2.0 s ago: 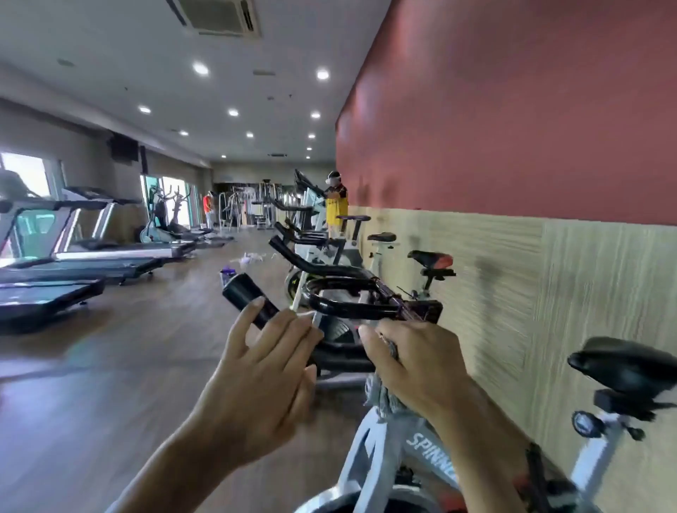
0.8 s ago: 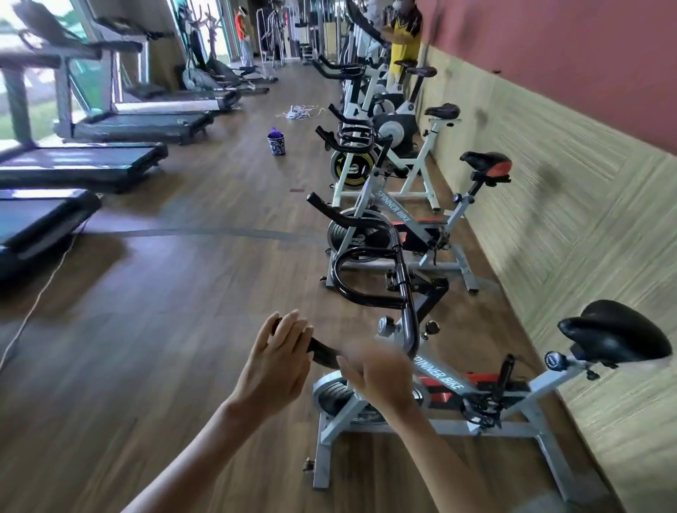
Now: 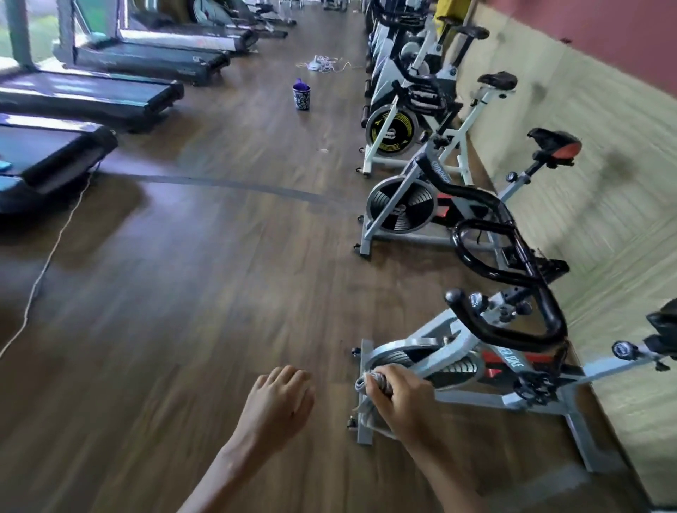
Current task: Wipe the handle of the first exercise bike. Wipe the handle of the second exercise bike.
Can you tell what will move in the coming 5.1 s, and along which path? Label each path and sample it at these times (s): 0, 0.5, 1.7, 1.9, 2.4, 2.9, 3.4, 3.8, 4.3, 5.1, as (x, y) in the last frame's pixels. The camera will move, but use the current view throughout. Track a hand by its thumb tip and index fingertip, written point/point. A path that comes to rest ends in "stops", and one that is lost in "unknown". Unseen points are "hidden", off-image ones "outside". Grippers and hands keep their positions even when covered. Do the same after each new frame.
grey cleaning cloth: (373, 387) (338, 283) (398, 160) (410, 151) (421, 127) (431, 152) (429, 157) (432, 161) (432, 152) (429, 155)
left hand: (308, 392)/(307, 390) (281, 276)/(283, 277) (401, 148)/(402, 156) (427, 148)/(430, 163) (455, 163)/(455, 180) (462, 186)/(460, 200) stops
right hand: (370, 370)/(376, 376) (342, 258)/(346, 271) (413, 150)/(411, 166) (422, 143)/(422, 157) (424, 116)/(427, 131) (434, 145)/(431, 155) (429, 153)/(432, 160) (441, 157)/(433, 165) (440, 152)/(436, 150) (443, 151)/(437, 160)

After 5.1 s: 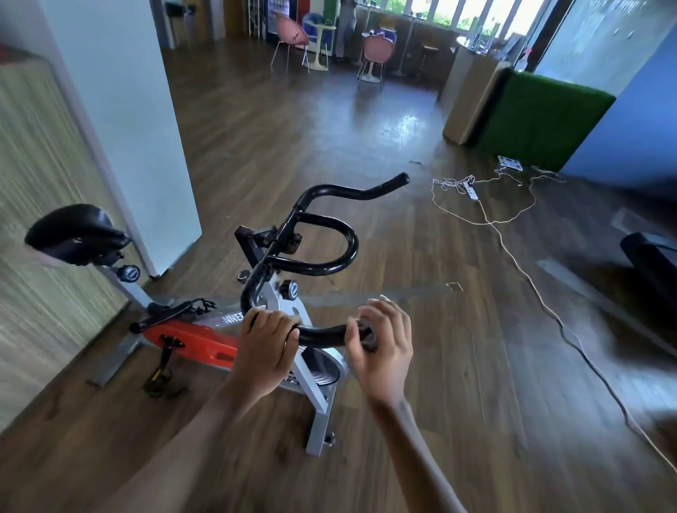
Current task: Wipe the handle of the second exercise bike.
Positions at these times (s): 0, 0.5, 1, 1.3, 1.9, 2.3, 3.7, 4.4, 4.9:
grey cleaning cloth: (367, 333) (371, 342) (402, 343) (400, 338) (404, 339) (407, 340) (371, 349) (369, 343) (368, 338)
left hand: (290, 325)/(295, 324) (292, 325)/(295, 324) (290, 330)/(294, 322) (289, 333)/(296, 322) (289, 331)/(295, 323) (290, 325)/(294, 324) (291, 344)/(300, 321) (287, 343)/(293, 315) (285, 341)/(291, 311)
right hand: (353, 312)/(359, 315) (345, 301)/(368, 319) (305, 331)/(356, 323) (312, 341)/(355, 323) (324, 345)/(355, 320) (315, 339)/(350, 325) (359, 355)/(397, 339) unknown

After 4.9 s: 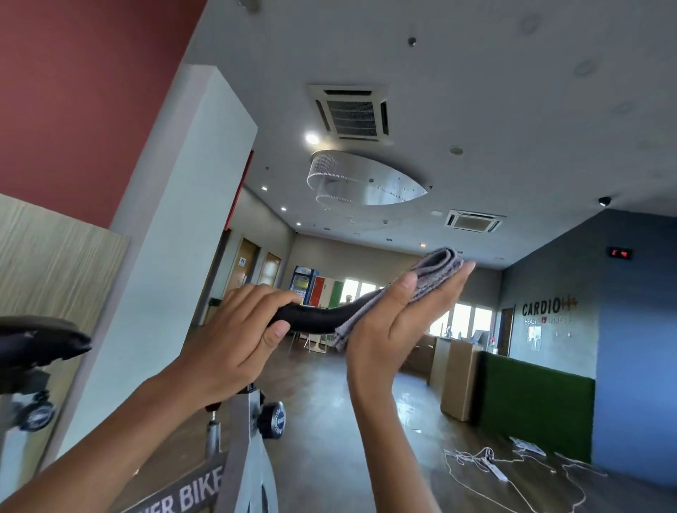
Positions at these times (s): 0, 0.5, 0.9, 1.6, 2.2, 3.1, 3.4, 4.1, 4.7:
grey cleaning cloth: (415, 282) (370, 282) hidden hidden (353, 322) (302, 317) (326, 317) (281, 324) (270, 315)
left hand: (288, 315)/(301, 297) (285, 314)/(290, 297) (285, 315)/(288, 296) (288, 320)/(278, 323) (319, 294)/(320, 298) (281, 288)/(276, 319) (316, 289)/(313, 318) (273, 282)/(261, 298) (280, 298)/(262, 287)
right hand: (411, 278)/(471, 266) (375, 290)/(374, 255) (350, 273)/(361, 292) (339, 315)/(364, 315) (338, 300)/(349, 291) (404, 263)/(415, 292) (402, 266)/(414, 294) (399, 260)/(411, 292) (388, 268)/(408, 294)

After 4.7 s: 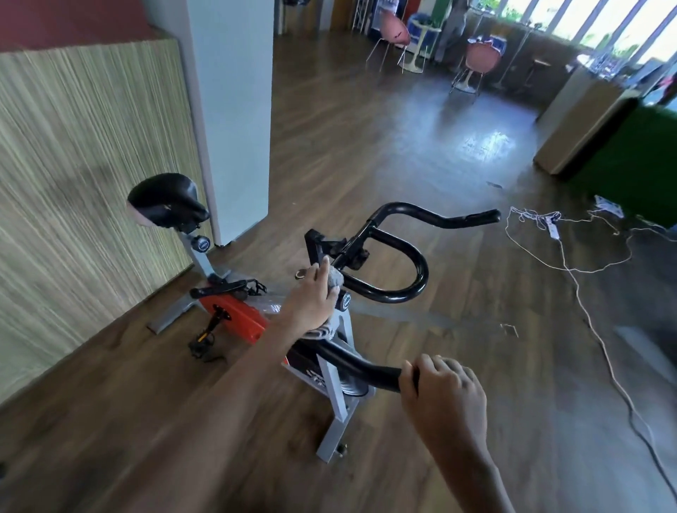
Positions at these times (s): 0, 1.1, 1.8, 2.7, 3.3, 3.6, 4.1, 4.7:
grey cleaning cloth: (329, 299) (325, 345) (321, 334) (305, 332) (299, 331) (294, 346) (320, 349) (319, 342)
left hand: (337, 285)/(323, 254) (335, 316)/(325, 286) (324, 346)/(324, 315) (303, 348)/(302, 309) (303, 356)/(301, 304) (303, 377)/(301, 320) (336, 375)/(318, 331) (334, 363)/(315, 324)
right hand: (411, 365)/(419, 389) (399, 367)/(402, 373) (398, 381)/(385, 401) (398, 383)/(381, 394) (397, 361)/(395, 377) (394, 363)/(389, 378) (405, 359)/(388, 386) (398, 360)/(374, 403)

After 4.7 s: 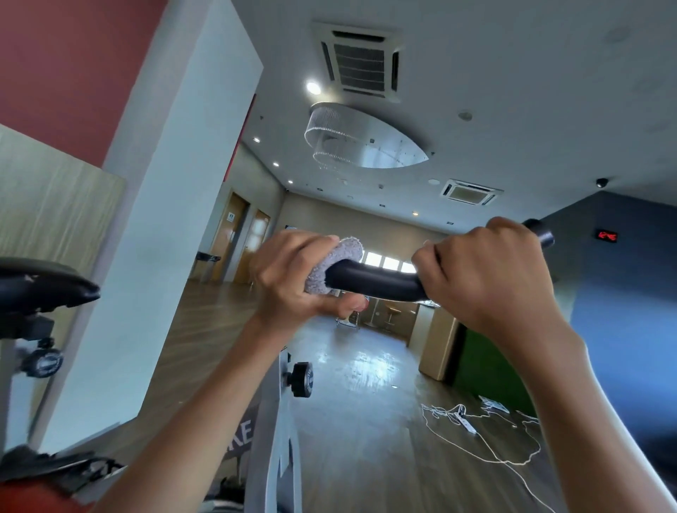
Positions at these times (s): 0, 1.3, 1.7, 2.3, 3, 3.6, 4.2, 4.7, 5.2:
grey cleaning cloth: (335, 260) (305, 256) (291, 254) (295, 256) (306, 260) (297, 265) (380, 278) (348, 269) (345, 263)
left hand: (364, 286)/(327, 234) (310, 268)/(314, 240) (297, 258)/(309, 237) (317, 261)/(309, 234) (329, 273)/(313, 238) (319, 259)/(311, 245) (432, 322)/(374, 267) (383, 280)/(352, 273) (522, 294)/(425, 297)
right hand: (452, 263)/(463, 272) (448, 250)/(458, 282) (446, 242)/(462, 280) (443, 241)/(457, 275) (443, 241)/(460, 278) (445, 244)/(464, 284) (442, 243)/(465, 279) (437, 261)/(451, 282) (518, 314)/(491, 285)

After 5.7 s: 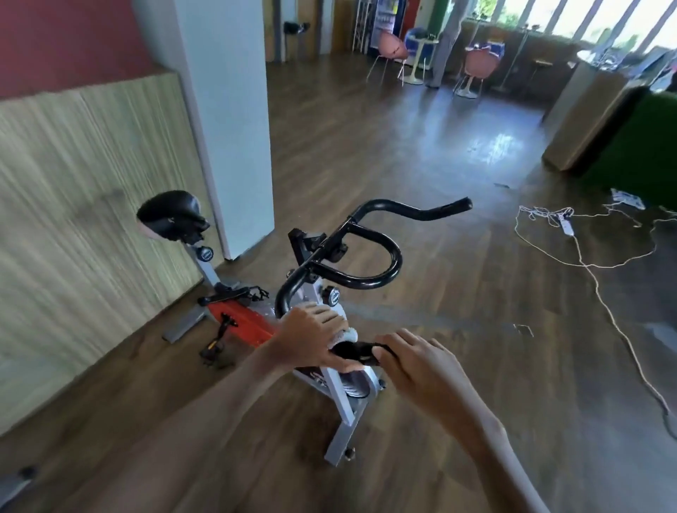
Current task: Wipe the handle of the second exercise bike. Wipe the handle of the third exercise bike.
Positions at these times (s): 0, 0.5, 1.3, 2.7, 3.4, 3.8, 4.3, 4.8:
grey cleaning cloth: (345, 336) outside hidden hidden hidden hidden hidden hidden
left hand: (365, 357)/(337, 329) (283, 497)/outside unknown
right hand: (376, 346)/(372, 345) (345, 478)/(339, 467) unknown

